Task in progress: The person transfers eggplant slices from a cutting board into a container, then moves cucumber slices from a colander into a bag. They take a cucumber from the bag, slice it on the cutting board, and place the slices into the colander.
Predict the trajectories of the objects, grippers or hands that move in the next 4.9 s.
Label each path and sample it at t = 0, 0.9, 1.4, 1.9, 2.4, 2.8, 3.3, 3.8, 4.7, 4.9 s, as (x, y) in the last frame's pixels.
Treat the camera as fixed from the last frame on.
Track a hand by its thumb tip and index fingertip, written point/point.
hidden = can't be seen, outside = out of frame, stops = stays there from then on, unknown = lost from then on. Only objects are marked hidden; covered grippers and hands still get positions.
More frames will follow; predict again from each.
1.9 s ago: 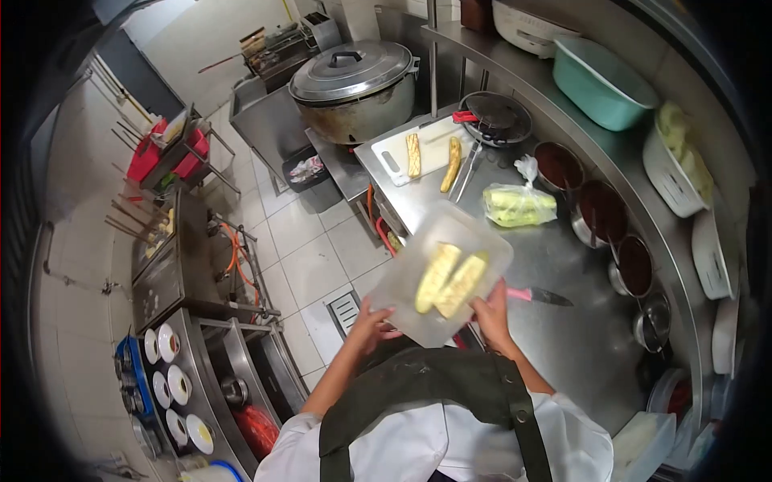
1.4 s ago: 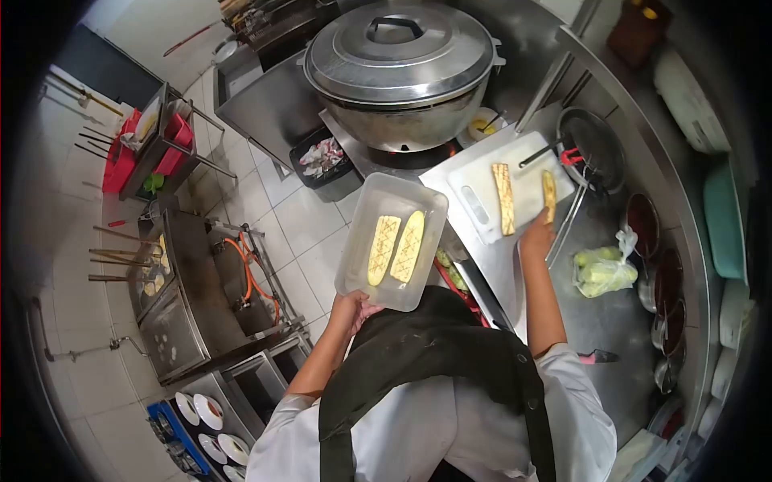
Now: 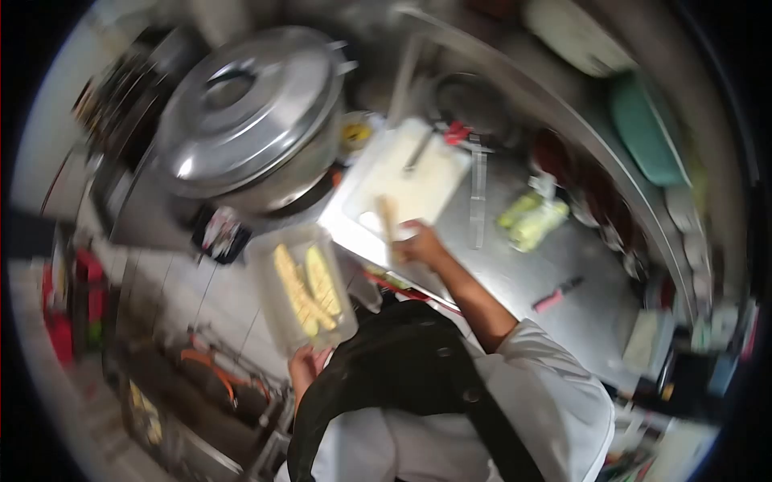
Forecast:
clear plastic container: (302, 289) (297, 280) (496, 291) (408, 355) (422, 303) hidden hidden hidden hidden hidden
scored eggplant slice: (299, 287) (300, 283) (476, 275) (394, 353) hidden hidden hidden hidden hidden hidden
scored eggplant slice: (390, 227) (281, 290) (452, 271) (379, 361) hidden hidden hidden hidden hidden hidden
white plastic colander: (682, 211) (682, 211) (682, 211) (682, 211) (682, 211) (682, 211) (696, 226) (613, 298) (523, 280) (486, 279)
left hand: (309, 348)/(315, 340) (283, 345)/(287, 330) (424, 355)/(424, 321) (378, 403)/(378, 390) (407, 311)/(403, 301) (410, 283)/(415, 283) (404, 309)/(403, 310) (545, 350)/(547, 316) (557, 346)/(534, 325) (520, 338)/(495, 325)
right hand: (392, 245)/(401, 227) (432, 259)/(439, 249) (530, 306)/(534, 300) (503, 365)/(502, 360) (506, 368)/(506, 361) (530, 374)/(534, 362) (694, 282)/(709, 277) (608, 384)/(610, 384) (561, 333)/(559, 326) (517, 330)/(514, 327)

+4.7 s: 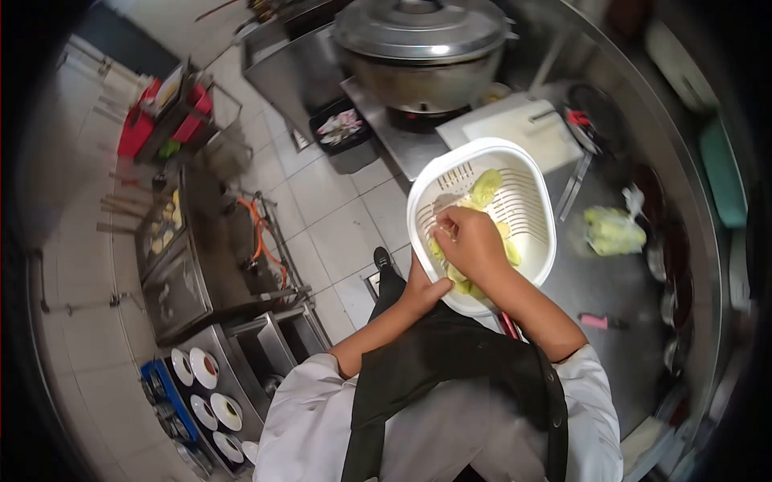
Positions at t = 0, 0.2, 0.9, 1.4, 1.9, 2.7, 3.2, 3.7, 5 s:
white plastic colander: (482, 224) (450, 209) (312, 169) (301, 143) (299, 137) (285, 132) (284, 133) (289, 126) (280, 133)
cucumber slice: hidden hidden hidden hidden hidden (269, 105) (272, 84) hidden hidden
cucumber slice: hidden hidden hidden hidden hidden hidden hidden (272, 122) (276, 83)
left hand: (446, 281)/(434, 230) (424, 257)/(410, 223) (293, 199)/(291, 184) (291, 158)/(277, 156) (289, 147)/(280, 153) (271, 143)/(262, 145) (269, 146)/(260, 146) (276, 138)/(263, 140) (270, 144)/(261, 148)
right hand: (440, 232)/(443, 223) (409, 215)/(409, 211) (294, 135)/(288, 127) (295, 119)/(291, 120) (288, 89)/(281, 84) (271, 108)/(263, 102) (275, 93)/(270, 82) (272, 126)/(274, 118) (283, 89)/(281, 78)

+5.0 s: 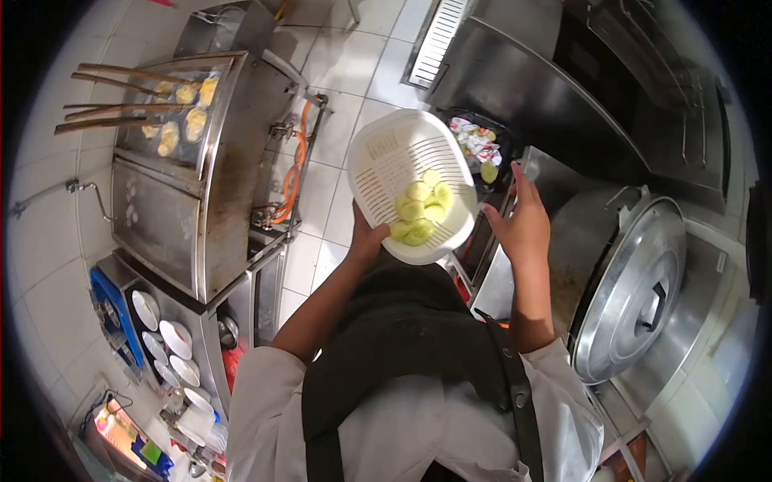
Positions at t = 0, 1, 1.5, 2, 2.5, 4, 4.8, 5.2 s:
white plastic colander: (411, 186) (432, 185) (427, 189) (435, 191) (435, 187) (411, 172) (423, 172) (419, 174)
cucumber slice: hidden hidden hidden hidden (419, 198) (488, 165) hidden hidden
cucumber slice: hidden hidden hidden hidden hidden hidden (447, 189) (484, 183)
left hand: (387, 230)/(369, 191) (403, 226)/(385, 186) (406, 228)/(379, 189) (413, 229)/(380, 190) (413, 222)/(391, 188) (381, 196)/(369, 178) (394, 204)/(377, 179) (393, 204)/(370, 176)
right hand: (485, 211)/(502, 178) (420, 229)/(429, 227) (410, 235)/(423, 229) (416, 235)/(425, 228) (419, 220)/(423, 197) (494, 175)/(493, 162) (454, 208)/(447, 186) (484, 193)/(487, 178)

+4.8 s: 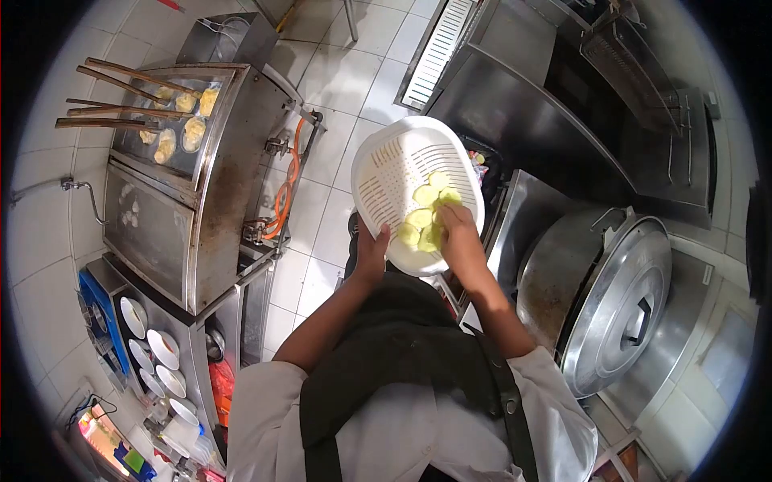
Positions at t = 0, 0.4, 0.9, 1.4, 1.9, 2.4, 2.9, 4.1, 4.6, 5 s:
white plastic colander: (417, 195) (414, 197) (415, 198) (413, 204) (415, 205) (410, 206) (402, 201) (429, 440) (437, 451) (437, 451)
cucumber slice: (439, 212) (475, 207) hidden hidden hidden hidden hidden hidden hidden hidden
left hand: (388, 225)/(372, 201) (387, 225)/(366, 198) (389, 227)/(364, 201) (386, 228)/(369, 205) (385, 230)/(365, 205) (385, 232)/(360, 205) (369, 231)/(356, 208) (482, 367)/(499, 365) (450, 355)/(468, 355) (477, 401)/(490, 406)
right hand: (446, 231)/(439, 209) (474, 216)/(478, 202) (406, 242)/(406, 237) (411, 271)/(401, 256) (479, 207)/(476, 179) (450, 207)/(449, 197) (520, 193)/(527, 170) (391, 449)/(395, 444) (472, 478)/(475, 481) (510, 446)/(515, 448)

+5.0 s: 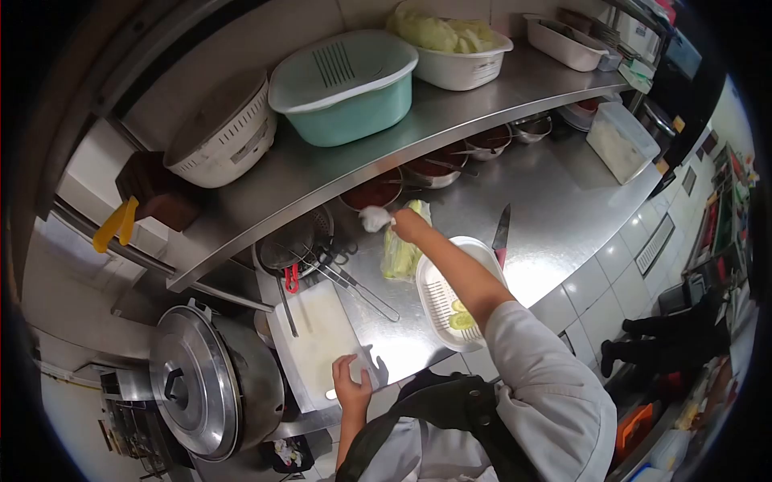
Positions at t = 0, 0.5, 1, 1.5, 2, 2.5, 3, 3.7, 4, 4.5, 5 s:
white plastic colander: (461, 293) (462, 294) (478, 276) (479, 252) (482, 245) stops
plastic bag of peeled cucumbers: (404, 243) (413, 236) (414, 251) (441, 314) (436, 321) (424, 334) (421, 328) (406, 325) (399, 326) (398, 321) (403, 315)
black-handled scissors: (335, 255) (335, 255) (335, 255) (335, 255) (335, 255) (352, 244) (504, 297) (432, 302) (409, 303) (456, 298) (448, 290)
knotted plastic bag top: hidden hidden hidden hidden hidden hidden hidden hidden (345, 288) (326, 338) (339, 353)
left hand: (362, 371)/(355, 357) (406, 232)/(386, 226) (413, 228)/(400, 231) (443, 292)/(429, 298) (446, 307)/(433, 308) (442, 329)/(434, 324) (429, 330)/(419, 314) (398, 298)/(401, 288) (354, 294)/(353, 290) (347, 345)/(326, 317) (401, 342)/(404, 334)
right hand: (391, 231)/(390, 219) (497, 259)/(504, 265) (511, 266)/(509, 254) (514, 232)/(517, 228) (354, 250)/(355, 243) (345, 254)/(352, 249) (512, 318)/(513, 303) (440, 318)/(447, 296) (425, 318)/(437, 295) (459, 315)/(468, 319) (460, 310)/(460, 293)

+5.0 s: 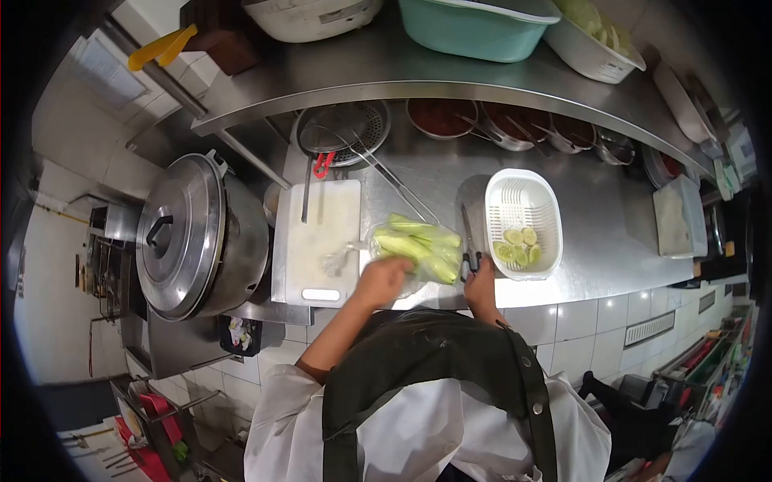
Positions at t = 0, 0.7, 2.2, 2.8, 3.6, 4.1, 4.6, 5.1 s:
pink-handled knife: hidden hidden (362, 240) (330, 283) (378, 272) (360, 266) (331, 286) (327, 285)
whole peeled cucumber: (408, 249) (399, 236) (291, 268) (293, 267) (288, 268) (288, 268) (295, 266) (297, 266)
cucumber end piece: hidden hidden hidden hidden (342, 261) (211, 336) hidden hidden
left hand: (403, 275)/(410, 269) (399, 240)/(413, 229) (317, 275)/(308, 265) (320, 273)/(308, 264) (349, 276)/(352, 264) (230, 338)/(226, 330) (308, 273)/(299, 260) (319, 274)/(307, 258)
right hand: (470, 273)/(479, 257) (545, 254)/(549, 246) (366, 262)/(372, 260) (350, 311)/(352, 304) (379, 298)/(380, 289) (357, 291)/(362, 279) (340, 307)/(349, 308) (348, 318)/(350, 311)

